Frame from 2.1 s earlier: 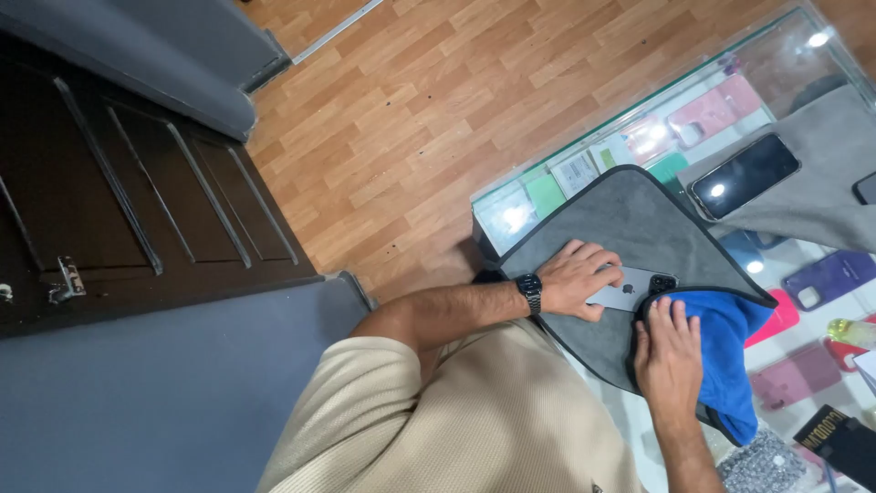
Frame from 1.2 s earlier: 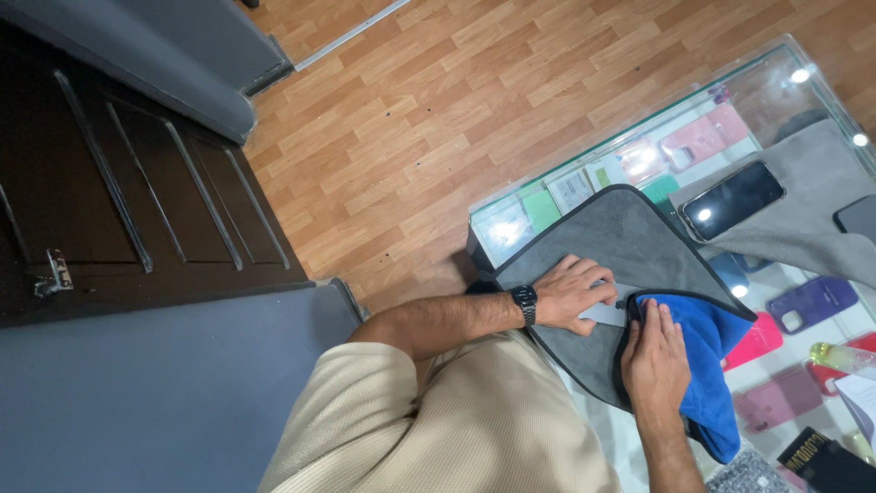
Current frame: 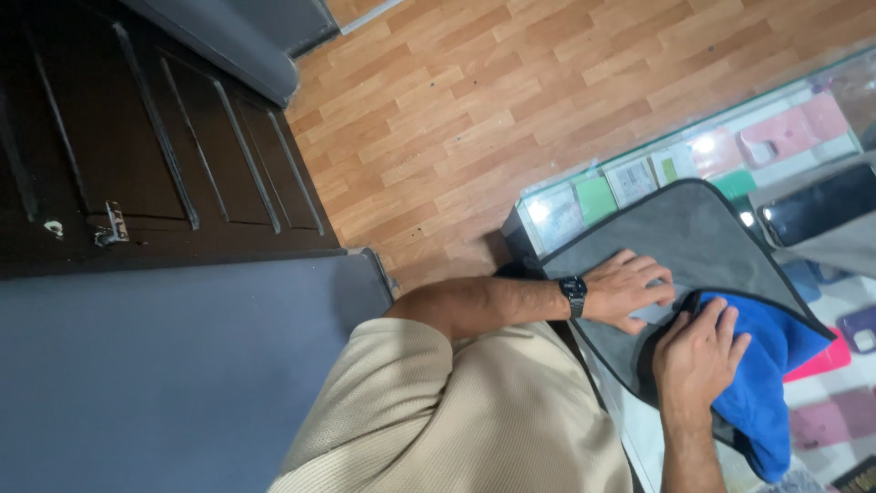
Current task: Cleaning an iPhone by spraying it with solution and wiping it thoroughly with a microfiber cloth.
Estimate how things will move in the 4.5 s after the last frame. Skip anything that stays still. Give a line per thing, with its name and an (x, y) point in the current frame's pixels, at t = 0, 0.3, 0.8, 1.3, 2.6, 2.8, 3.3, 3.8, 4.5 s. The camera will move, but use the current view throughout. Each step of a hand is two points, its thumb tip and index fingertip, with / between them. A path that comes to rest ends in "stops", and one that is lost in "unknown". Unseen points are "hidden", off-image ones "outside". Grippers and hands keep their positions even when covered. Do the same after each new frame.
gray and blue microfiber cloth: (690, 312) (690, 312) (687, 306) (704, 302) (696, 301) (699, 300) (694, 300) (697, 298) (701, 297)
right hand: (687, 318)/(723, 302) (683, 328)/(714, 311) (717, 340)/(728, 317) (754, 350)/(763, 329) (728, 314)/(731, 310) (725, 317)/(723, 312) (717, 335)/(724, 318) (691, 324)/(708, 307) (717, 323)/(727, 303)

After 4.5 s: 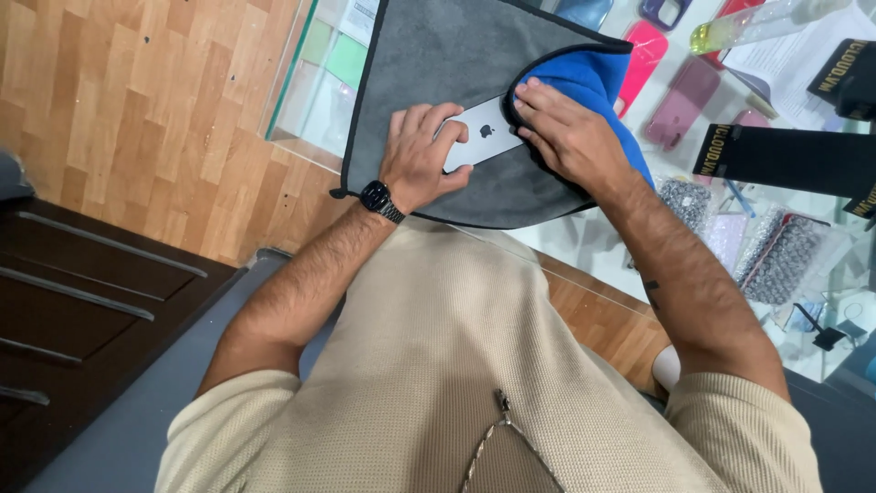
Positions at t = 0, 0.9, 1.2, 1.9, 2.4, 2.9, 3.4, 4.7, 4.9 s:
gray and blue microfiber cloth: (491, 115) (491, 116) (490, 115) (496, 118) (491, 119) (490, 116) (490, 121) (481, 145) (482, 147)
left hand: (464, 169)/(458, 142) (466, 169)/(461, 142) (465, 168)/(463, 141) (465, 177)/(461, 138) (462, 171)/(456, 109) (463, 171)/(456, 106) (463, 173)/(458, 102) (457, 177)/(455, 108) (457, 180)/(461, 112)
right hand: (521, 129)/(514, 103) (520, 159)/(516, 133) (513, 140)/(510, 118) (522, 119)/(520, 86) (526, 138)/(522, 119) (523, 130)/(519, 109) (518, 137)/(513, 121) (508, 155)/(499, 137) (497, 153)/(494, 133)

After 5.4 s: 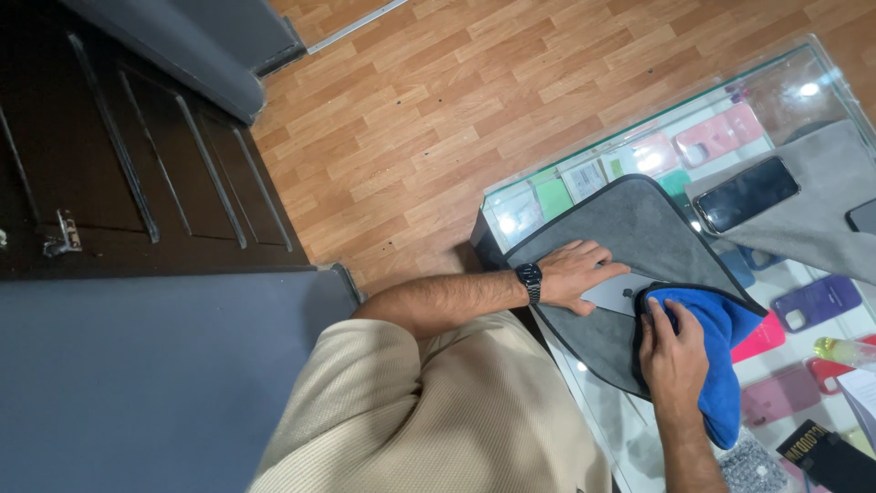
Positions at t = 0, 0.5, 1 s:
right hand: (649, 315)/(653, 299) (654, 304)/(658, 293) (669, 310)/(672, 299)

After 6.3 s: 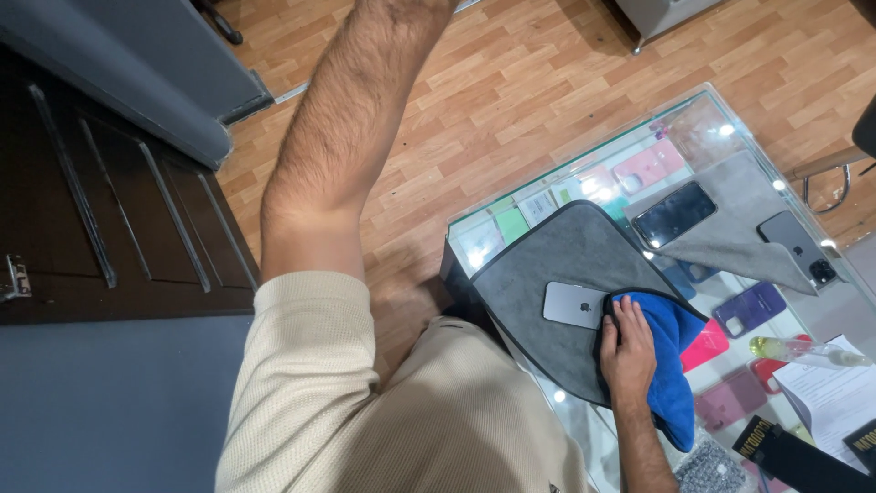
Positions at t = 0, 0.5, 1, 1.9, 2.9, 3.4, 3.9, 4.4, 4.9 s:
gray and blue microfiber cloth: (591, 308) (588, 311) (587, 315) (590, 307) (589, 306) (595, 303) (604, 295) stops

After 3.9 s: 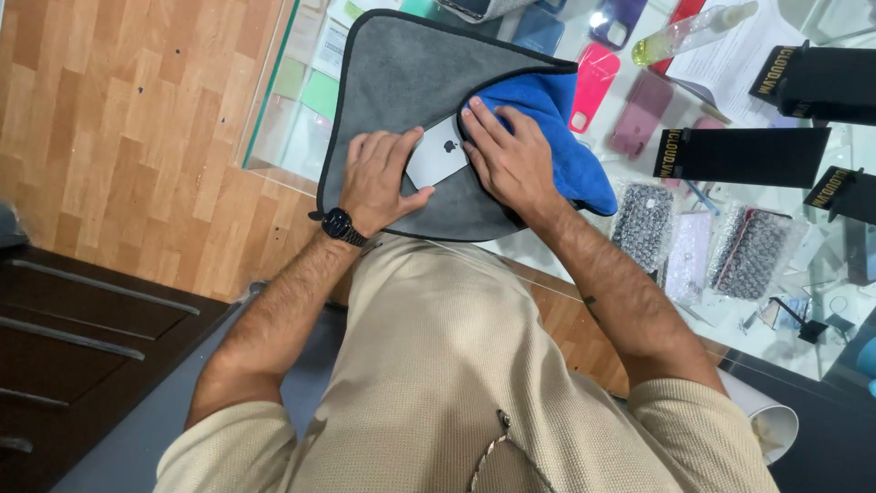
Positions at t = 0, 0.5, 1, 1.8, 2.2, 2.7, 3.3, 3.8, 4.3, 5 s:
silver iPhone: (448, 147) (448, 150) (450, 148) (446, 148) (447, 143) (442, 154) (429, 161) (432, 162) (437, 153) (446, 143)
gray and blue microfiber cloth: (454, 131) (456, 133) (455, 131) (452, 128) (455, 131) (451, 143) (440, 151) (435, 156) (435, 140) (443, 137)
left hand: (431, 188)/(420, 130) (432, 188)/(414, 132) (431, 186)/(414, 136) (430, 185)/(416, 128) (432, 185)/(422, 127) (435, 189)/(422, 131) (423, 193)/(403, 132) (426, 197)/(404, 132) (423, 191)/(392, 120) (423, 189)/(402, 125)
right hand: (466, 141)/(463, 112) (464, 143)/(459, 113) (475, 152)/(470, 121) (479, 137)/(475, 117) (467, 129)/(466, 103) (446, 142)/(445, 111) (432, 195)/(419, 164) (434, 207)/(416, 180) (440, 172)/(427, 147) (473, 182)/(462, 155)

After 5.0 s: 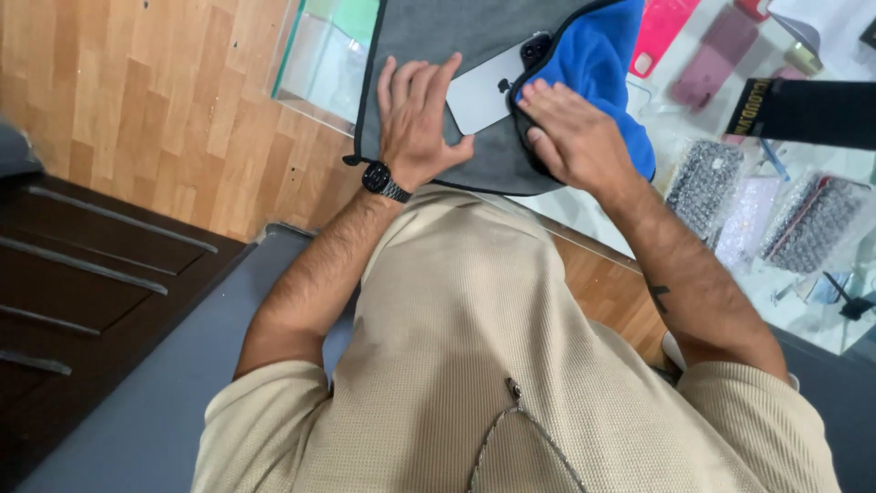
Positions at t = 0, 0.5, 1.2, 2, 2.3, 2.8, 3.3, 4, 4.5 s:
silver iPhone: (501, 85) (506, 83) (515, 86) (527, 74) (512, 40) (504, 55) (504, 51) stops
gray and blue microfiber cloth: (501, 77) (520, 75) (525, 76) (524, 72) (523, 69) (517, 77) (515, 70) (521, 62) (523, 66)
left hand: (469, 138)/(455, 60) (475, 139)/(464, 64) (477, 136)/(467, 65) (471, 94)/(454, 33) (468, 92)/(452, 15) (472, 101)/(465, 20) (470, 101)/(463, 34) stops
right hand: (530, 133)/(521, 100) (565, 111)/(572, 70) (633, 83)/(619, 62) (686, 83)/(655, 59) (671, 82)/(640, 70) (557, 75)/(560, 37) (550, 75)/(556, 42) (550, 85)/(551, 54) (517, 98)/(518, 68)

